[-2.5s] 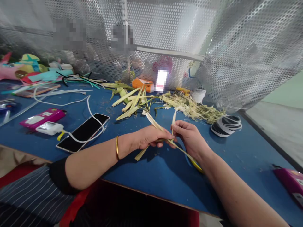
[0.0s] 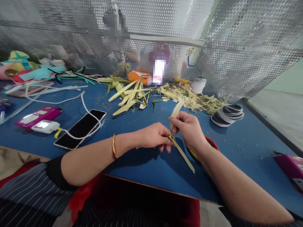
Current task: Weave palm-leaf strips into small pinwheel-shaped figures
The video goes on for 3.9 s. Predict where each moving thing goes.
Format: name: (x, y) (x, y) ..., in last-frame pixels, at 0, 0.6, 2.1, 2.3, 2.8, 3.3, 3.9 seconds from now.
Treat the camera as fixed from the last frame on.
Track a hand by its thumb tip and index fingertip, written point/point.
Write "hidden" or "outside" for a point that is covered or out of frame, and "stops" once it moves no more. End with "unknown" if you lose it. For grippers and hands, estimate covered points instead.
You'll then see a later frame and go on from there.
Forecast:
woven palm-leaf strip pinwheel: (172, 136) (164, 112) (162, 115) (163, 116) (166, 120) (171, 129) (173, 131)
left hand: (172, 143)/(172, 150) (169, 115)/(173, 115) (168, 117)/(166, 122) (168, 116)/(165, 121) (170, 116)/(171, 126) (177, 130)/(176, 138) (178, 128)/(172, 140)
right hand: (168, 118)/(174, 124) (163, 122)/(165, 127) (169, 120)/(171, 129) (172, 120)/(176, 130) (179, 113)/(177, 114) (167, 118)/(175, 124) (169, 116)/(174, 124)

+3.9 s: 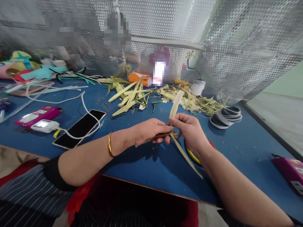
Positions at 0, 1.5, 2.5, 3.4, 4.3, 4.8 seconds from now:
woven palm-leaf strip pinwheel: (172, 132) (166, 114) (164, 116) (161, 120) (164, 123) (167, 120)
left hand: (177, 130)/(171, 141) (170, 118)/(171, 114) (171, 116)/(170, 117) (168, 119)/(165, 119) (170, 124)/(167, 127) (168, 121)/(169, 120)
right hand: (168, 118)/(172, 125) (162, 123)/(163, 131) (175, 112)/(174, 113) (164, 131)/(157, 132) (169, 123)/(168, 128) (167, 121)/(166, 126)

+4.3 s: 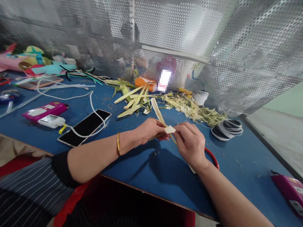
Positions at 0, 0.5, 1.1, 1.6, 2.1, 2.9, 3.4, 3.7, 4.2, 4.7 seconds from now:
woven palm-leaf strip pinwheel: (169, 129) (172, 127) (172, 126) (171, 126) (168, 123) (171, 135) (168, 130) (170, 132) (172, 135) (162, 122)
left hand: (174, 131)/(171, 133) (173, 127)/(174, 126) (171, 125)/(173, 124) (172, 124)/(175, 126) (170, 119)/(169, 122) (176, 134)/(172, 137) (172, 124)/(170, 132) (174, 130)/(173, 135) (176, 135)/(172, 139) (166, 122)/(166, 126)
right hand: (174, 130)/(173, 135) (173, 127)/(170, 132) (176, 126)/(172, 131) (176, 127)/(172, 128) (176, 127)/(176, 125) (174, 124)/(174, 130) (175, 122)/(172, 127) (171, 125)/(172, 132) (173, 126)/(176, 129) (163, 132)/(170, 141)

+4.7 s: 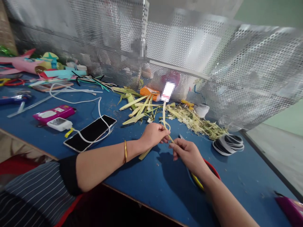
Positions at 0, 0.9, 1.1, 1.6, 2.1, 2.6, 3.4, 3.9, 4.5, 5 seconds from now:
woven palm-leaf strip pinwheel: (167, 132) (170, 142) (167, 137) (165, 132) (172, 137) (176, 137) (176, 138) (175, 140) (174, 138) (173, 138)
left hand: (170, 132)/(170, 136) (176, 138)/(171, 146) (170, 127)/(172, 136) (170, 125)/(171, 131) (178, 133)/(176, 139) (177, 141)/(179, 141) (174, 143)/(177, 145) (176, 145)/(176, 145) (171, 137)/(170, 133) (173, 142)/(170, 139)
right hand: (168, 142)/(174, 152) (175, 148)/(170, 149) (171, 148)/(169, 151) (166, 150)/(160, 146) (178, 138)/(179, 142) (178, 136)/(180, 142) (179, 137)/(176, 139) (177, 137)/(181, 145) (181, 143)/(176, 142) (195, 130)/(189, 132)

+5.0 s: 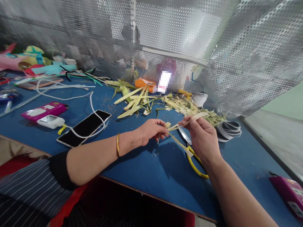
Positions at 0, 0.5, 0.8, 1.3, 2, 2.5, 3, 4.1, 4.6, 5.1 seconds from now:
woven palm-leaf strip pinwheel: (169, 128) (169, 128) (169, 130) (171, 131) (170, 141) (175, 149) (173, 134) (166, 120) stops
left hand: (169, 132)/(166, 130) (169, 132)/(167, 131) (169, 134)/(168, 132) (170, 134)/(168, 133) (169, 145)/(169, 137) (175, 153)/(173, 156) (177, 138)/(175, 142) (171, 124)/(171, 126) (169, 124)/(169, 124) (170, 126)/(170, 125)
right hand: (190, 118)/(184, 121) (176, 130)/(180, 139) (175, 132)/(181, 141) (174, 132)/(179, 141) (171, 134)/(173, 141) (182, 120)/(181, 129) (187, 119)/(190, 115) (163, 135)/(161, 136) (160, 138)/(161, 146) (173, 130)/(174, 135)

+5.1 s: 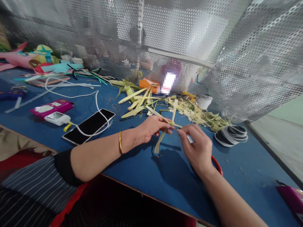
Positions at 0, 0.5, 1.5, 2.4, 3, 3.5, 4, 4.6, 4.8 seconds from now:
woven palm-leaf strip pinwheel: (171, 124) (170, 126) (173, 136) (180, 153) (176, 132) (176, 135) (175, 122) stops
left hand: (173, 128)/(174, 127) (173, 129)/(172, 128) (178, 140)/(176, 142) (185, 156)/(178, 161) (179, 126)/(179, 136) (181, 133)/(178, 139) (177, 126)/(178, 126) (174, 127)/(175, 123) (176, 128)/(175, 125)
right hand: (177, 132)/(177, 137) (171, 133)/(175, 143) (180, 125)/(180, 131) (177, 129)/(181, 136) (188, 122)/(186, 127) (186, 122)/(183, 126) (173, 132)/(171, 137) (179, 131)/(178, 136) (178, 130)/(178, 132)

